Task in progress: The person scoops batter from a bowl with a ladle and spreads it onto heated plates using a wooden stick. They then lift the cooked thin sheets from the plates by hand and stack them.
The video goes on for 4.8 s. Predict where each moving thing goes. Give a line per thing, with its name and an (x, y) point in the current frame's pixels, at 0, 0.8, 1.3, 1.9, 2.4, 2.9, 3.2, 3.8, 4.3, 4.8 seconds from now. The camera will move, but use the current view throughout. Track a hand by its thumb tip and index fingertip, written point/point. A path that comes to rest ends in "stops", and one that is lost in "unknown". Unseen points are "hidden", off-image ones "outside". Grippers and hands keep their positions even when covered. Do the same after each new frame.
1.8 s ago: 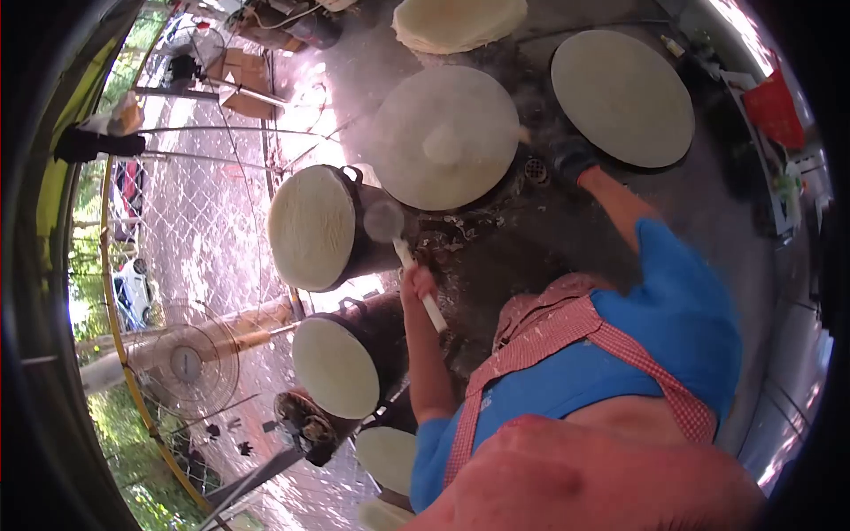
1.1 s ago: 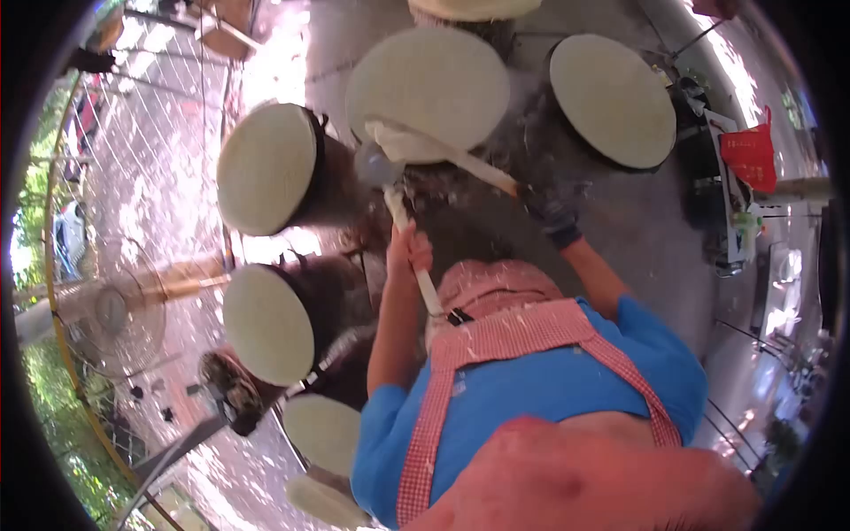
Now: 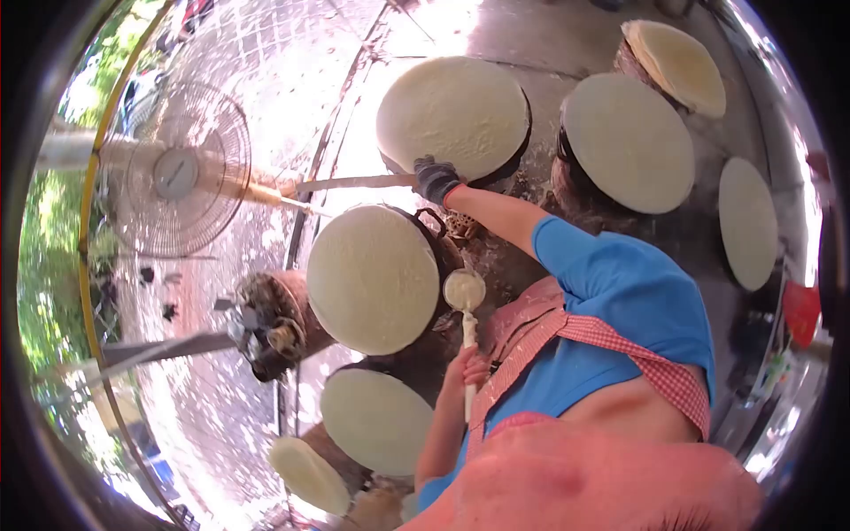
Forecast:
metal ladle with a pale handle: (469, 325) (537, 262) (579, 218) (549, 328) (510, 426) (515, 423) (521, 417) (515, 449) (537, 499) (527, 511)
long flat wooden stick: (359, 182) (670, 100) (749, 103) (599, 127) (503, 282) (425, 352) (369, 333) hidden hidden hidden
thin round pale sheet: (453, 117) (617, 70) (679, 64) stops
thin round pale sheet: (373, 279) (373, 279) (373, 279) (373, 279) (373, 279) (373, 279) (366, 286) (274, 261) (314, 424) (299, 525)

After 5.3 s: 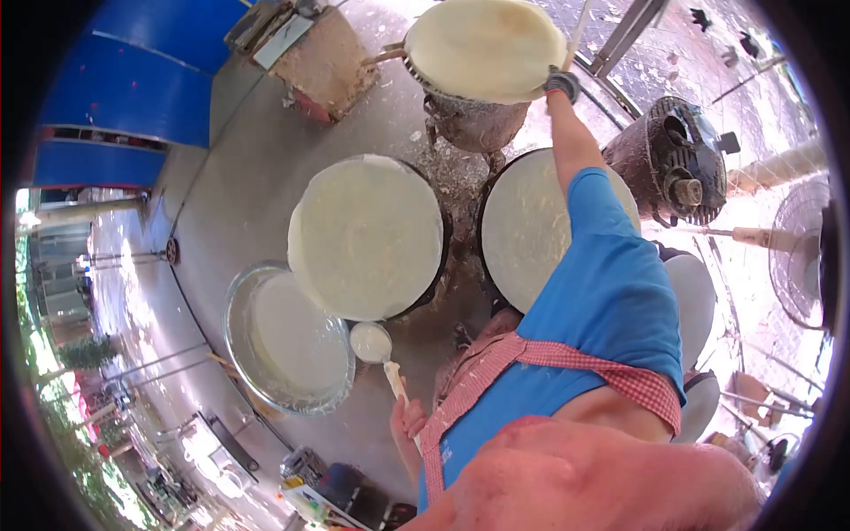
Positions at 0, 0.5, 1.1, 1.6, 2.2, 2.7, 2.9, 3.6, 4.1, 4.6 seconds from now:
metal ladle with a pale handle: (390, 372) (309, 401) (298, 390) (164, 497) (318, 439) (643, 421) (695, 369) (692, 314) (606, 325) (606, 355)
long flat wooden stick: (578, 33) (306, 266) (329, 374) (176, 432) (392, 407) (648, 443) (670, 423) (691, 346) (683, 360) (689, 340)
left hand: (398, 400)/(401, 383) (329, 416)/(327, 410) (303, 391)/(303, 403) (189, 499)/(183, 493) (322, 454)/(328, 449) (628, 424)/(634, 425) (682, 382)/(689, 369) (666, 332)/(687, 312) (577, 341)/(598, 324) (583, 388)/(591, 357)
right hand: (550, 67)/(558, 79) (364, 244)/(367, 227) (358, 381)/(363, 368) (252, 440)/(243, 423) (456, 441)/(461, 429) (616, 479)/(624, 475) (650, 443)/(661, 437) (667, 378)/(668, 371) (663, 387)/(664, 378) (667, 380)/(671, 375)

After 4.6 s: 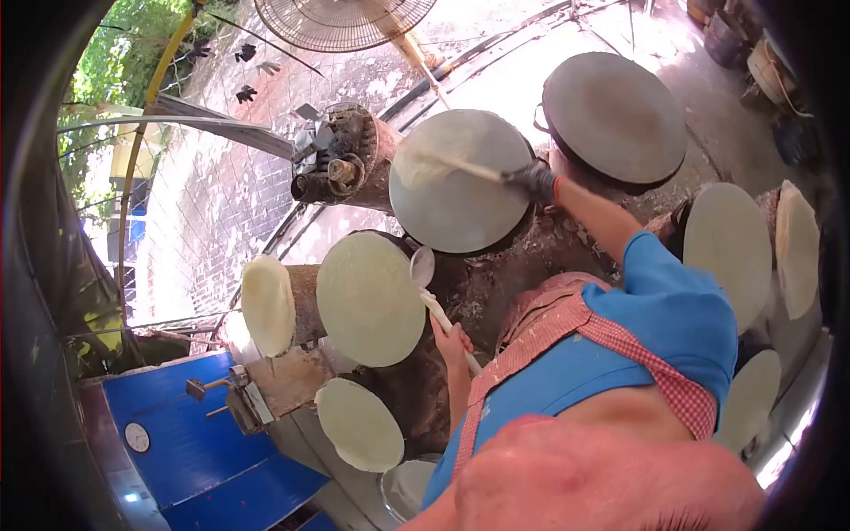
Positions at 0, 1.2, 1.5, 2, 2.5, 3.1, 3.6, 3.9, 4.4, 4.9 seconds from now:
metal ladle with a pale handle: (430, 300) (461, 354) (464, 368) (470, 381) (453, 398) (442, 437) (458, 402) (473, 375) (471, 374) (451, 386)
long flat wooden stick: (458, 165) (446, 193) (420, 171) (435, 200) (538, 231) (482, 257) (513, 185) (519, 200) (466, 197) (513, 132)
left hand: (459, 327)/(432, 313) (487, 367)/(467, 360) (492, 376)/(469, 371) (496, 390)/(474, 386) (471, 414)/(458, 403) (468, 459)/(468, 465) (477, 427)/(476, 438) (486, 399)/(486, 413) (480, 393)/(481, 407) (457, 398)/(460, 401)
right hand: (515, 182)/(512, 174) (507, 149)/(501, 152) (474, 142)/(479, 144) (490, 146)/(486, 147) (591, 277)/(587, 266) (527, 275)/(526, 270) (558, 226)/(554, 224) (564, 231)/(559, 223) (523, 212)/(524, 205) (551, 178)/(551, 179)

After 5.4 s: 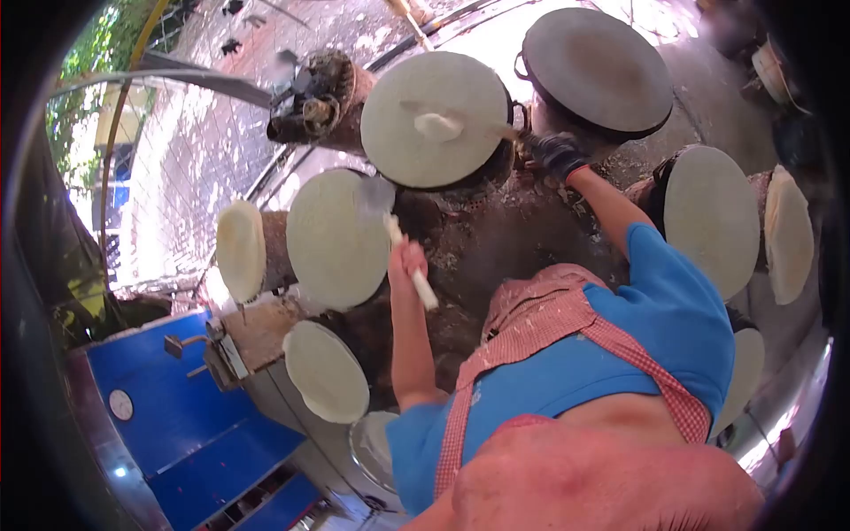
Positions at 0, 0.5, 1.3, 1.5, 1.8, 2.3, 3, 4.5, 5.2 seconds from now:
metal ladle with a pale handle: (394, 234) (416, 237) (435, 421) (445, 446) (436, 460) (389, 437) (384, 427) outside outside
long flat wooden stick: (461, 118) (440, 156) (364, 363) (367, 415) (350, 425) (284, 339) (222, 222) outside (365, 488)
thin round pale sheet: (325, 372) (325, 372) (325, 372) (325, 372) (324, 374) (219, 324) (242, 261) stops
left hand: (404, 238)/(399, 255) (432, 240)/(432, 239) (442, 424)/(440, 418) (454, 450)/(451, 444) (446, 463)/(440, 461) (400, 441)/(404, 447) (393, 433)/(390, 423) outside outside
right hand: (536, 138)/(532, 125) (532, 200)/(523, 185) (404, 340)/(400, 326) (377, 389)/(369, 386) (345, 400)/(343, 399) (176, 303)/(180, 299) (251, 234)/(259, 223) (313, 507)/(299, 506) (375, 455)/(377, 453)

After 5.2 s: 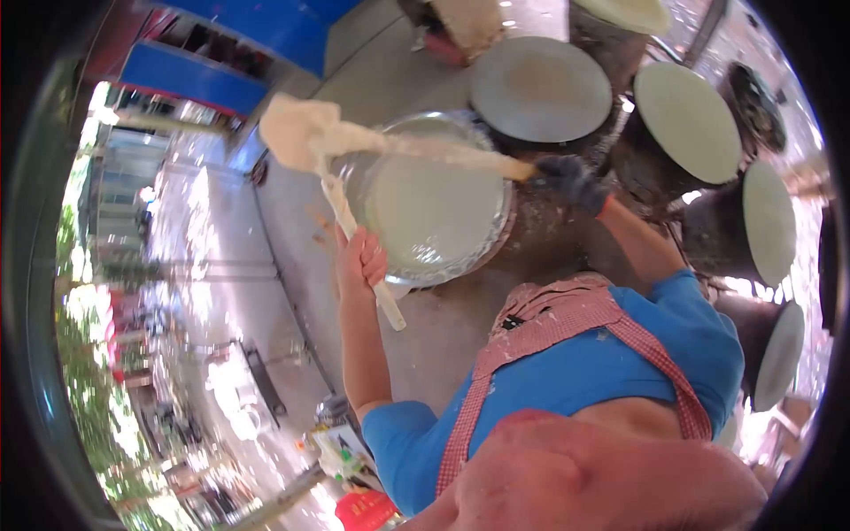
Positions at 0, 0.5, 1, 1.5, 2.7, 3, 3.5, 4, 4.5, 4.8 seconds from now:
metal ladle with a pale handle: (336, 196) (533, 115) (510, 55) (480, 95) (482, 203) (485, 207) (487, 222) (489, 235) (479, 259) (457, 268)
long flat wooden stick: (445, 153) (641, 138) (604, 76) (552, 65) (556, 39) (547, 69) (518, 48) (508, 77) (530, 106) (639, 122)
left hand: (365, 230)/(367, 240) (527, 129)/(531, 132) (518, 84)/(506, 62) (483, 127)/(469, 104) (507, 227)/(478, 211) (513, 227)/(484, 213) (514, 238)/(486, 226) (517, 246)/(488, 237) (509, 275)/(481, 265) (476, 284)/(459, 274)
right hand: (548, 168)/(537, 169) (674, 199)/(676, 191) (626, 114)/(622, 109) (576, 88)/(578, 88) (593, 81)/(590, 79) (595, 81)/(591, 81) (576, 69)/(577, 74) (563, 67)/(567, 71) (584, 85)/(586, 87) (684, 200)/(685, 204)

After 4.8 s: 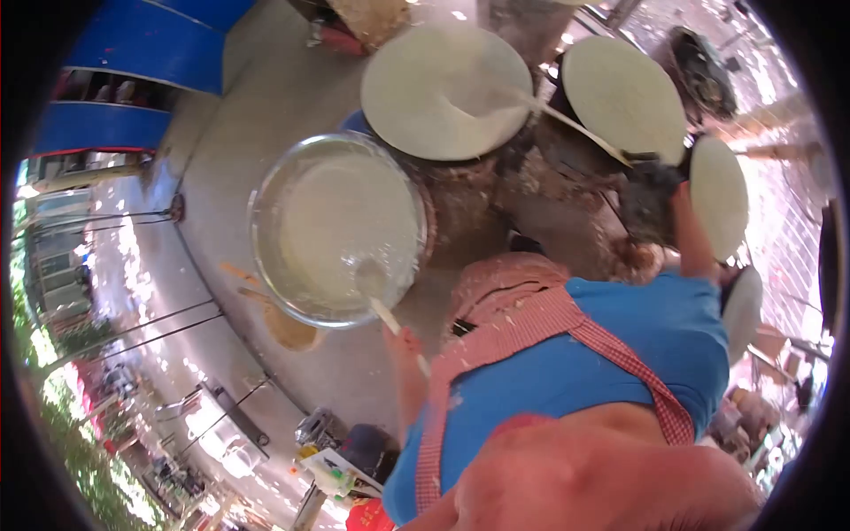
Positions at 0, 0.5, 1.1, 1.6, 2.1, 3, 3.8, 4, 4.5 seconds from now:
metal ladle with a pale handle: (384, 313) (373, 329) (401, 314) (435, 279) (412, 292) (404, 198) (414, 250) (362, 279) (359, 278)
long flat wooden stick: (571, 122) (515, 143) (496, 165) (520, 64) (534, 72) (502, 106) (423, 165) (407, 194) (397, 264)
left hand: (406, 327)/(387, 318) (393, 358)/(386, 349) (421, 344)/(420, 360) (452, 310)/(447, 324) (427, 317)/(424, 327) (413, 211)/(407, 226) (413, 261)/(423, 254) (367, 288)/(372, 285) (365, 279)/(361, 286)
right hand: (626, 211)/(627, 213) (532, 206)/(531, 196) (523, 176)/(518, 165) (542, 98)/(543, 94) (533, 126)/(538, 124) (557, 136)/(554, 129) (516, 203)/(513, 184) (463, 200)/(468, 187) (437, 272)/(447, 259)

